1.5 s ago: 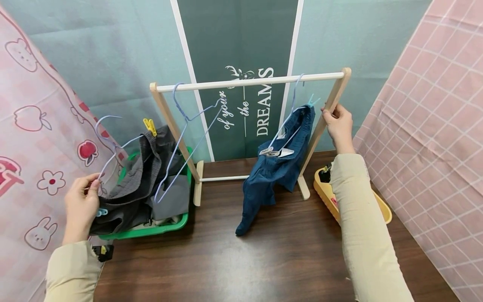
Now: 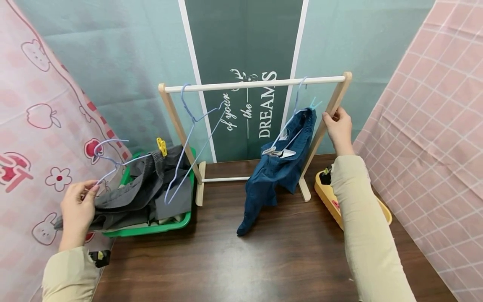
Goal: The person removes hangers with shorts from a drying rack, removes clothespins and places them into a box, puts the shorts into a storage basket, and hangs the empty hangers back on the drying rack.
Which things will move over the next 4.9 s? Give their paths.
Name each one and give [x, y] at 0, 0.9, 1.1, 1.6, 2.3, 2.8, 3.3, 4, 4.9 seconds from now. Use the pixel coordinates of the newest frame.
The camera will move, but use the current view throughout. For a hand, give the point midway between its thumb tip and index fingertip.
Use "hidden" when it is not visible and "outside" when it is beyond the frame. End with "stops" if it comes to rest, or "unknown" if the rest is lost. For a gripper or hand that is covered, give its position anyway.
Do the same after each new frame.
dark gray shorts: [128, 197] [130, 194] [129, 194] [121, 201] [134, 195] [143, 192] [146, 190] stops
light blue wire hanger: [119, 166] [133, 169] [124, 170] [102, 169] [131, 170] [151, 169] [157, 170] stops
yellow clothespin: [162, 147] [172, 153] [166, 151] [156, 152] [179, 164] [192, 165] [197, 167] [200, 170] [202, 170]
turquoise clothespin: hidden hidden hidden [48, 219] [71, 206] [88, 197] [94, 192] [97, 192] [98, 194]
left hand: [96, 185] [107, 186] [98, 186] [76, 186] [105, 180] [123, 174] [130, 173] stops
right hand: [335, 106] [300, 97] [275, 108] [249, 127] [218, 169] [217, 174] [210, 166] [204, 167] [209, 166]

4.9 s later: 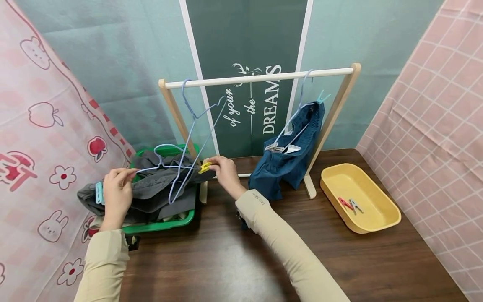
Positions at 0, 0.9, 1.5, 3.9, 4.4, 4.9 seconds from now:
yellow clothespin: [205, 168] [211, 164] [216, 141] hidden hidden [344, 195]
right hand: [211, 163] [219, 157] [225, 139] unknown

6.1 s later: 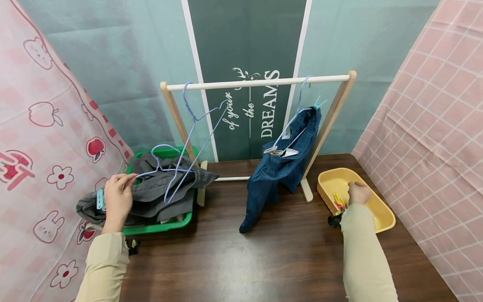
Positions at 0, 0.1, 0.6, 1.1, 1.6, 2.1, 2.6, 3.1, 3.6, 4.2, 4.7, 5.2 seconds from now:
light blue wire hanger: [159, 169] [159, 169] [156, 167] [153, 164] [152, 164] [157, 165] [162, 169] [163, 168] [166, 165] [163, 165] [173, 163] [180, 162]
turquoise clothespin: [100, 200] [101, 199] [97, 199] [93, 196] [89, 194] [91, 193] [96, 192] [99, 191] [105, 186] [104, 191] [104, 175] [114, 167]
left hand: [135, 178] [135, 178] [132, 176] [128, 172] [125, 170] [129, 171] [135, 174] [139, 170] [87, 170] [99, 186] [102, 185] [111, 179]
right hand: [359, 184] [362, 175] [365, 136] [319, 115] [235, 158] [213, 172] [201, 177] [203, 177] [204, 176] [204, 172] [209, 173] [215, 157]

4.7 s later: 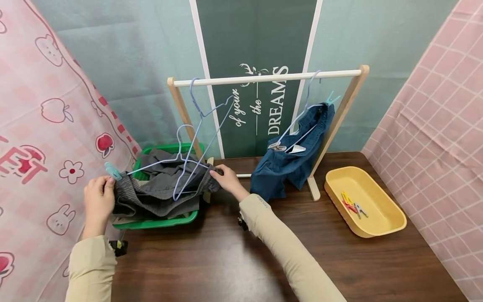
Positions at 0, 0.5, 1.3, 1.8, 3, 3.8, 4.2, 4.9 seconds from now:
light blue wire hanger: [180, 159] [186, 159] [198, 159] [211, 164] [206, 165] [193, 159] [187, 160] [178, 158]
turquoise clothespin: [112, 171] [122, 163] [136, 154] [148, 153] [164, 153] [186, 128] [213, 111] [266, 91]
left hand: [111, 181] [120, 175] [132, 167] [143, 164] [144, 164] [120, 169] [114, 174] [107, 179]
right hand: [216, 170] [222, 154] [165, 150] [155, 147] [167, 146] [193, 121] [222, 105] [283, 83]

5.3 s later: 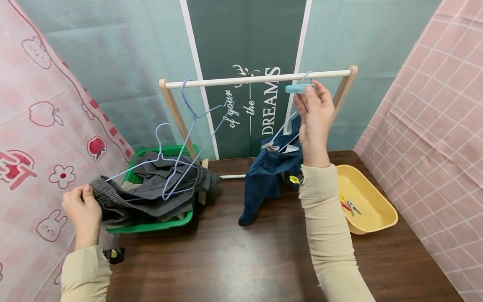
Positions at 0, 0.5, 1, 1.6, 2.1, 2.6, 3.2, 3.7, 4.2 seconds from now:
light blue wire hanger: [161, 158] [148, 156] [155, 155] [157, 156] [157, 156] [157, 157] [158, 157] [156, 157] [153, 159]
turquoise clothespin: [297, 88] [356, 120] [351, 175] hidden hidden hidden hidden hidden [341, 201]
left hand: [88, 188] [77, 193] [83, 189] [86, 189] [86, 189] [86, 189] [86, 190] [84, 190] [80, 193]
right hand: [317, 81] [373, 117] [357, 172] unknown

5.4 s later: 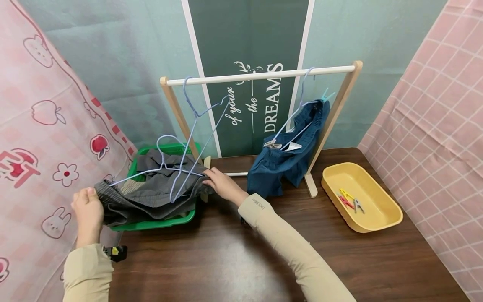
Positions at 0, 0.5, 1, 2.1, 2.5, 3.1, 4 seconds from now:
dark gray shorts: [149, 193] [157, 187] [159, 189] [160, 186] [159, 187] [158, 191] [155, 194]
light blue wire hanger: [163, 167] [163, 165] [159, 165] [139, 166] [134, 166] [138, 160] [141, 162]
left hand: [91, 192] [123, 177] [124, 182] [107, 185] [106, 188] [111, 183] [117, 185]
right hand: [205, 179] [207, 175] [209, 170] [220, 164] [221, 166] [209, 170] [199, 183]

